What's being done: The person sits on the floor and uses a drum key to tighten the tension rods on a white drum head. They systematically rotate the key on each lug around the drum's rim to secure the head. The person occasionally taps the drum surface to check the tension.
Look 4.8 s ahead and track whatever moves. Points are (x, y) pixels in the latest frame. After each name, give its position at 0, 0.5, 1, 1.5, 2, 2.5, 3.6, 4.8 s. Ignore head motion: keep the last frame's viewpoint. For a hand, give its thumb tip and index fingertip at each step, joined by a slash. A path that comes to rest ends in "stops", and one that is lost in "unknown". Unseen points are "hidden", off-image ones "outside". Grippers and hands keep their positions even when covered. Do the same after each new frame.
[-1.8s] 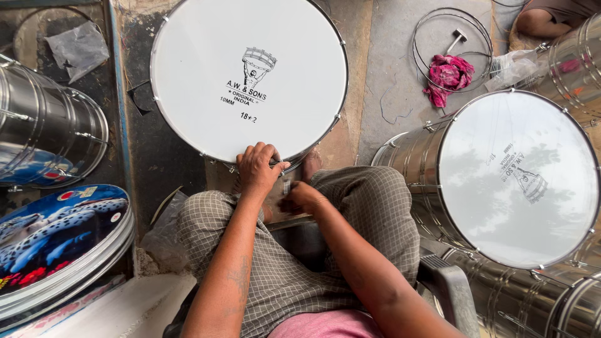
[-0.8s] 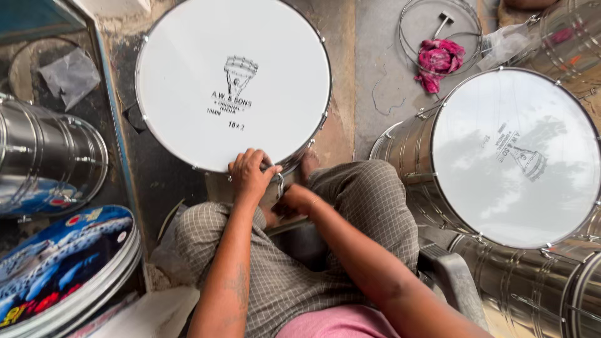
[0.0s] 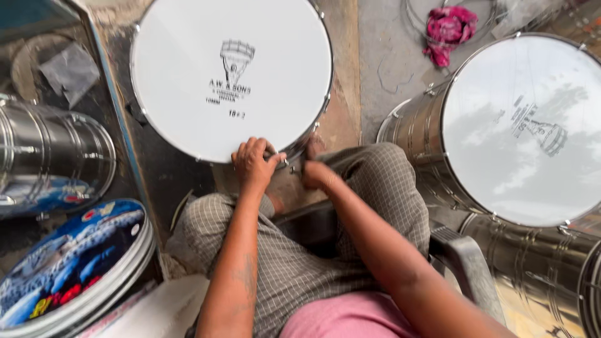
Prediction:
small metal drum key: (292, 168) (279, 171) (291, 168) (281, 177) (289, 166) (289, 172) (296, 180) (288, 167)
right hand: (303, 175)/(306, 176) (264, 177)/(265, 172) (302, 174)/(302, 172) (274, 189)/(272, 186) (293, 172)/(296, 174) (289, 187)/(287, 190) (304, 198)/(308, 197) (295, 169)/(295, 171)

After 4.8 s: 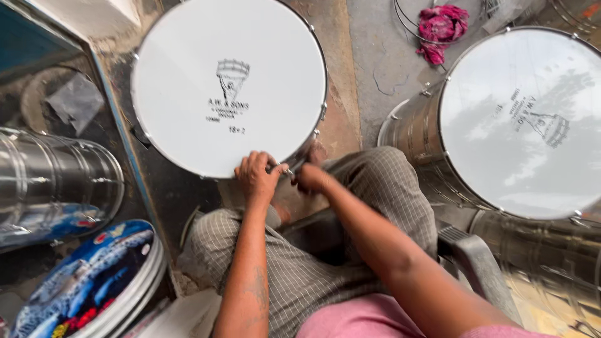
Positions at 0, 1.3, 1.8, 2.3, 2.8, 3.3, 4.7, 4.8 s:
small metal drum key: (291, 175) (284, 174) (301, 185) (285, 179) (295, 173) (294, 188) (294, 196) (294, 194)
right hand: (298, 176)/(298, 178) (274, 181)/(272, 180) (305, 196)/(310, 200) (273, 192)/(272, 190) (298, 183)/(300, 185) (291, 198)/(291, 198) (297, 202)/(298, 206) (292, 202)/(294, 206)

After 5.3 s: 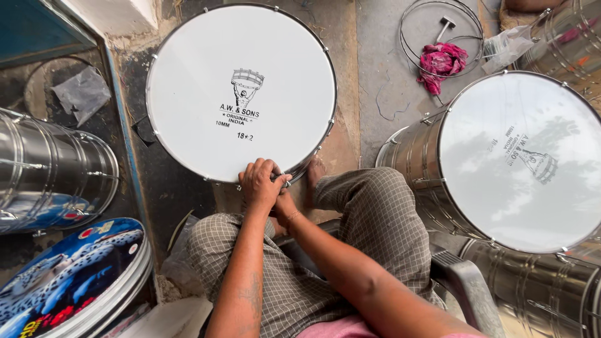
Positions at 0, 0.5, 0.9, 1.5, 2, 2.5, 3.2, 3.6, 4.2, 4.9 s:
small metal drum key: (285, 187) (286, 186) (284, 189) (285, 188) (286, 185) (297, 176) (285, 187) (284, 188) (287, 190) (291, 191)
right hand: (266, 188)/(264, 189) (275, 191)/(276, 187) (273, 196)/(270, 194) (271, 192)/(272, 188) (270, 188)/(265, 188) (309, 178)/(311, 179) (271, 188)/(271, 184) (271, 191)/(270, 187) (284, 192)/(283, 194) (288, 205)/(285, 208)

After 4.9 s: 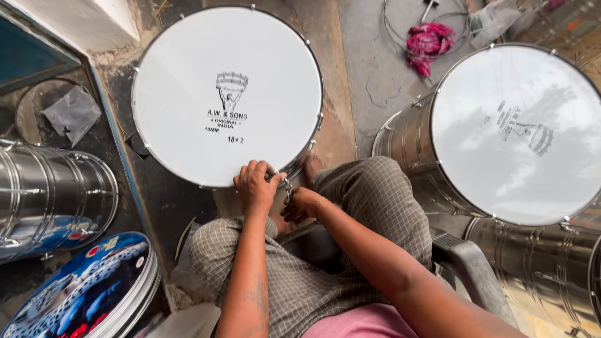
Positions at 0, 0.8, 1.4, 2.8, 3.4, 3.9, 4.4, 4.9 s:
steel drum with white printed head: (227, 97) (227, 97) (229, 99) (236, 105) stops
small metal drum key: (287, 190) (291, 174) (316, 152) (299, 191) (286, 188) stops
left hand: (285, 175)/(269, 174) (286, 171)/(270, 168) (245, 156)/(196, 145) (290, 177)/(279, 174) stops
right hand: (286, 204)/(284, 208) (297, 167)/(298, 160) (310, 159)/(315, 164) (298, 198)/(297, 200) (290, 181)/(289, 190) stops

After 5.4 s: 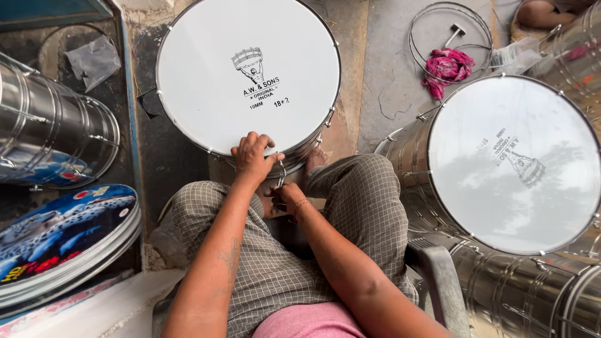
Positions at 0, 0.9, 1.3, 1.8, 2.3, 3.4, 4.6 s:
small metal drum key: (281, 177) (291, 167) (280, 174) (290, 168) (280, 171) stops
right hand: (274, 186)/(272, 190) (296, 169)/(300, 169) (266, 178)/(264, 178) (294, 174)/(299, 176) (267, 179)/(262, 178) (273, 172)/(269, 171) (269, 171)/(266, 170)

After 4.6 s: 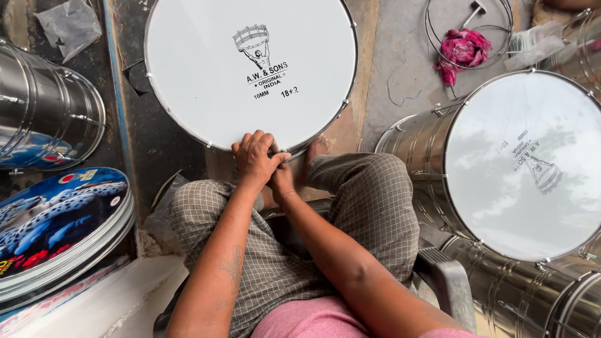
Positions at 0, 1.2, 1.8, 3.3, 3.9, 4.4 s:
right hand: (270, 163)/(266, 161) (296, 160)/(297, 162) (264, 163)/(262, 156) (297, 164)/(302, 170) (268, 156)/(264, 151) (264, 160)/(264, 157)

